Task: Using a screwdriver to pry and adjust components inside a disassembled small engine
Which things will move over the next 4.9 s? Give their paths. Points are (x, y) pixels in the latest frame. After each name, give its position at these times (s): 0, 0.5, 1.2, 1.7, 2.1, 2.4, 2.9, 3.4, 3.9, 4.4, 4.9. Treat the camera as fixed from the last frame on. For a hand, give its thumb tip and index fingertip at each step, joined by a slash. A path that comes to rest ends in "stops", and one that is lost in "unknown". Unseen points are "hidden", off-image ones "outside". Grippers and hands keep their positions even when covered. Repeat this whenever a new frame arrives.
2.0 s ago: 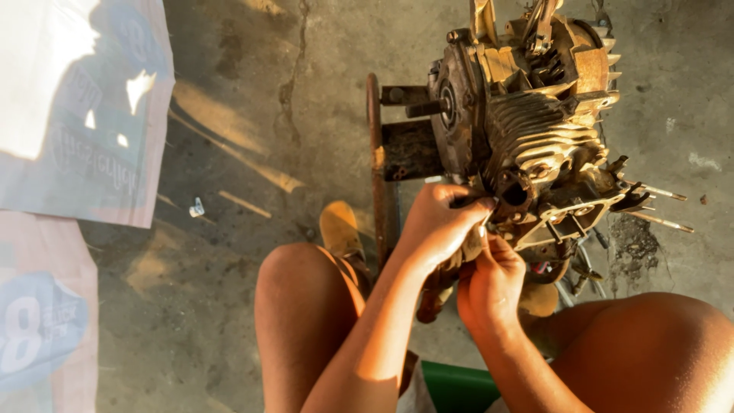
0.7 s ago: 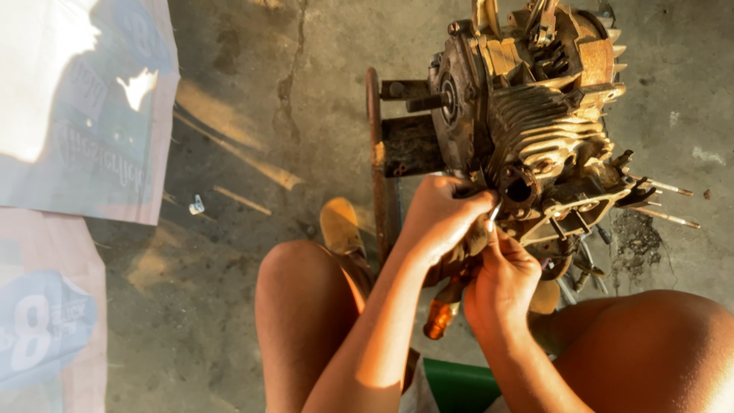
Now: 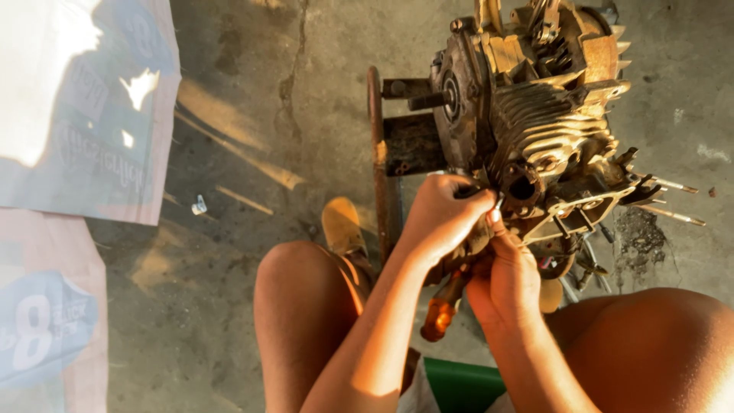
orange and grey flathead screwdriver: (461, 275) (455, 271) (446, 264) (454, 270) (462, 283) (514, 285) (612, 302) (572, 290) (683, 206) (690, 181) (671, 167)
dirty brown rag: (461, 250) (455, 250) (451, 253) (454, 249) (448, 264) (461, 250) (458, 252) (486, 261) (496, 266) (469, 245) (468, 243)
left hand: (493, 204)/(487, 224) (487, 198)/(486, 210) (490, 192)/(491, 197) (486, 191)/(488, 191) (484, 191)/(486, 199) (494, 178)/(474, 170) (489, 175)/(490, 169) (532, 177)/(533, 196) (536, 192)/(534, 216) (489, 176)/(486, 183) (489, 182)/(491, 179)
right hand: (494, 199)/(487, 228) (488, 223)/(471, 215) (463, 240)/(449, 213) (475, 235)/(471, 241) (476, 251)/(468, 256) (524, 258)/(540, 242) (622, 251)/(588, 201) (560, 244)/(527, 194) (595, 203)/(570, 192) (602, 170)/(583, 174) (587, 166)/(563, 174)

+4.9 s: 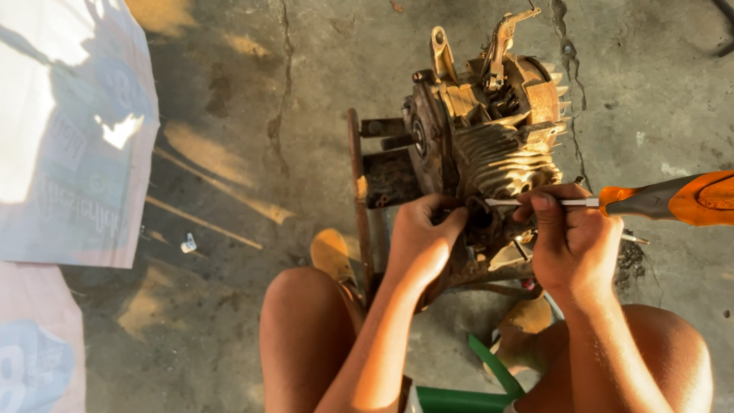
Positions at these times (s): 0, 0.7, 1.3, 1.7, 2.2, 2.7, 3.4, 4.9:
orange and grey flathead screwdriver: (614, 201) (609, 209) (585, 219) (621, 193) (627, 203) (659, 205) (629, 212) (642, 215)
left hand: (460, 216)/(462, 213) (463, 221)/(464, 215) (458, 220)/(464, 216) (458, 220)/(463, 214) (467, 235)/(471, 220) (473, 225)/(470, 216) (478, 232)/(472, 223) (475, 234)/(475, 214)
right hand: (543, 200)/(524, 207) (535, 203)/(524, 212) (514, 213)/(506, 215) (542, 199)/(531, 208) (547, 201)/(536, 205) (575, 196)/(554, 201) (550, 203)/(533, 213) (563, 210)/(542, 220)

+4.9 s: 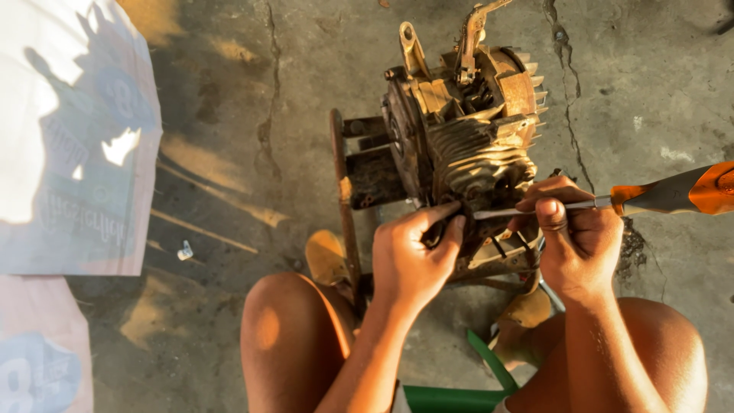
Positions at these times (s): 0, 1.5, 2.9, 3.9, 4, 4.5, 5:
orange and grey flathead screwdriver: (623, 201) (593, 204) (599, 181) (593, 184) (588, 184) (587, 187) (622, 191)
small dark port gasket: (458, 217) (458, 217) (458, 217) (458, 217) (458, 217) (458, 217) (432, 218)
left hand: (456, 227)/(455, 206) (439, 216)/(443, 208) (440, 212)/(448, 205) (444, 220)/(449, 224) (442, 217)/(450, 221) (436, 221)/(450, 225) (411, 221)/(437, 210)
right hand: (543, 199)/(524, 210) (522, 200)/(509, 203) (528, 177)/(512, 198) (520, 185)/(511, 202) (515, 186)/(507, 202) (512, 190)/(503, 203) (546, 187)/(531, 203)

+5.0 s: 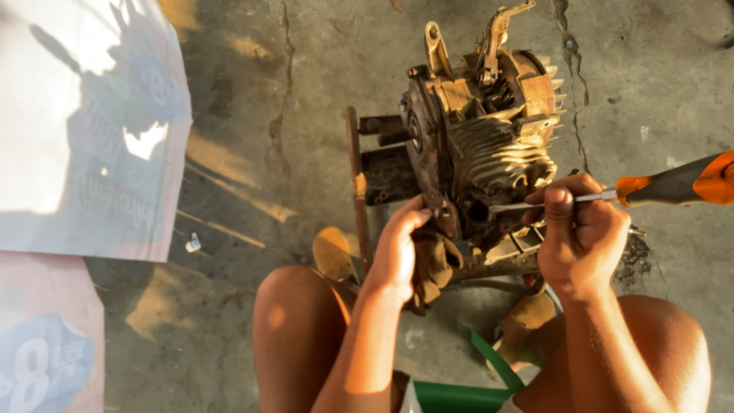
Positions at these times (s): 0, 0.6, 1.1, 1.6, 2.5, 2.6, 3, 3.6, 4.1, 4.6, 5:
orange and grey flathead screwdriver: (628, 192) (584, 268) (569, 316) (569, 305) (534, 337) (508, 331) (408, 314) (393, 241) (398, 233) (407, 247) (524, 293)
dirty brown rag: (434, 267) (435, 286) (452, 302) (469, 317) (444, 304) (432, 305) (372, 306) (380, 291) (389, 288) (377, 270) (432, 285)
small dark port gasket: (445, 215) (471, 223) (499, 251) (517, 254) (487, 264) (467, 265) (362, 244) (353, 191) (359, 175) (381, 182) (381, 182)
left hand: (423, 218)/(449, 208) (450, 234)/(455, 222) (483, 255)/(484, 243) (507, 275)/(504, 268) (452, 238)/(458, 250) (437, 238)/(442, 247) (363, 242)/(366, 231) (371, 200)/(367, 196) (373, 194)/(364, 184) (399, 193)/(397, 197) (457, 226)/(459, 234)
right hand: (556, 187)/(541, 202) (520, 218)/(512, 221) (506, 254)/(535, 271) (515, 250)/(554, 276) (485, 274)/(524, 310) (468, 268)/(500, 305) (383, 267)/(400, 287) (389, 237)/(388, 228) (395, 235)/(393, 229) (393, 251)/(403, 246) (502, 272)/(469, 287)

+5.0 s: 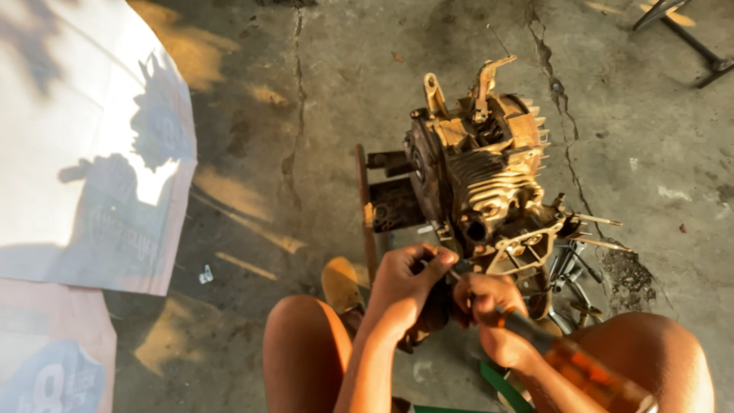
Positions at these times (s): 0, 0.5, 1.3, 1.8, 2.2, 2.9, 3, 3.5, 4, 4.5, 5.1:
orange and grey flathead screwdriver: (510, 319) (567, 309) (586, 286) (580, 298) (586, 309) (572, 311) (571, 310) (583, 303) (579, 305) (586, 286) (564, 269)
dirty brown rag: (429, 315) (433, 312) hidden hidden hidden (463, 312) (463, 312) (450, 317) (438, 322) (442, 309) (455, 299)
left hand: (448, 259)/(451, 267) (447, 252)/(443, 237) (453, 276)/(464, 245) (483, 270)/(481, 256) (472, 278)/(464, 249) (475, 266)/(466, 253) (475, 269)/(466, 256) (474, 293)/(464, 256) (451, 276)/(459, 248) (456, 250)/(445, 227) (462, 253)/(446, 234)
right hand: (486, 299)/(463, 316) (515, 257)/(518, 267) (531, 244)/(534, 261) (520, 263)/(534, 283) (539, 255)/(540, 276) (520, 261)/(524, 276) (519, 260)/(521, 274) (532, 254)/(537, 275) (527, 257)/(530, 271) (523, 250)/(532, 254) (501, 226)/(521, 246)

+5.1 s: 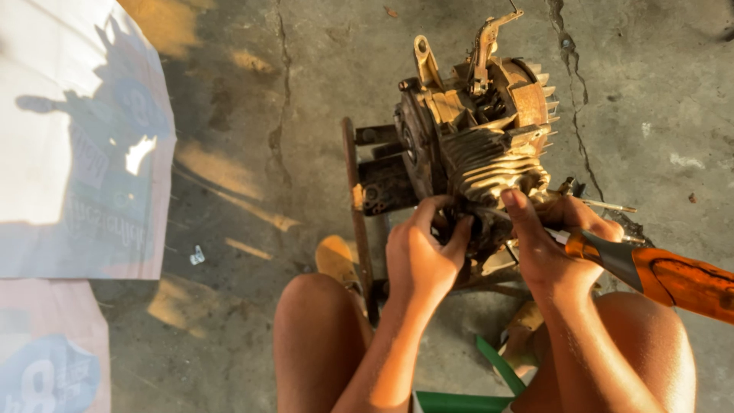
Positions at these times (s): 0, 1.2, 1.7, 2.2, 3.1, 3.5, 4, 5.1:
orange and grey flathead screwdriver: (580, 244) (592, 241) (593, 237) (580, 241) (515, 288) (505, 294) (508, 294) (529, 289)
left hand: (467, 225)/(450, 205) (464, 219)/(461, 198) (470, 219)/(457, 195) (469, 214)/(446, 196) (463, 224)/(454, 215) (469, 214)/(476, 228) (475, 213)/(477, 227) (457, 228)/(451, 218)
right hand: (512, 196)/(533, 218) (600, 232)/(589, 251) (604, 194)/(577, 236) (594, 199)/(565, 238) (480, 288)/(495, 296) (471, 282)/(483, 290) (466, 278)/(472, 284) (502, 281)/(510, 281)

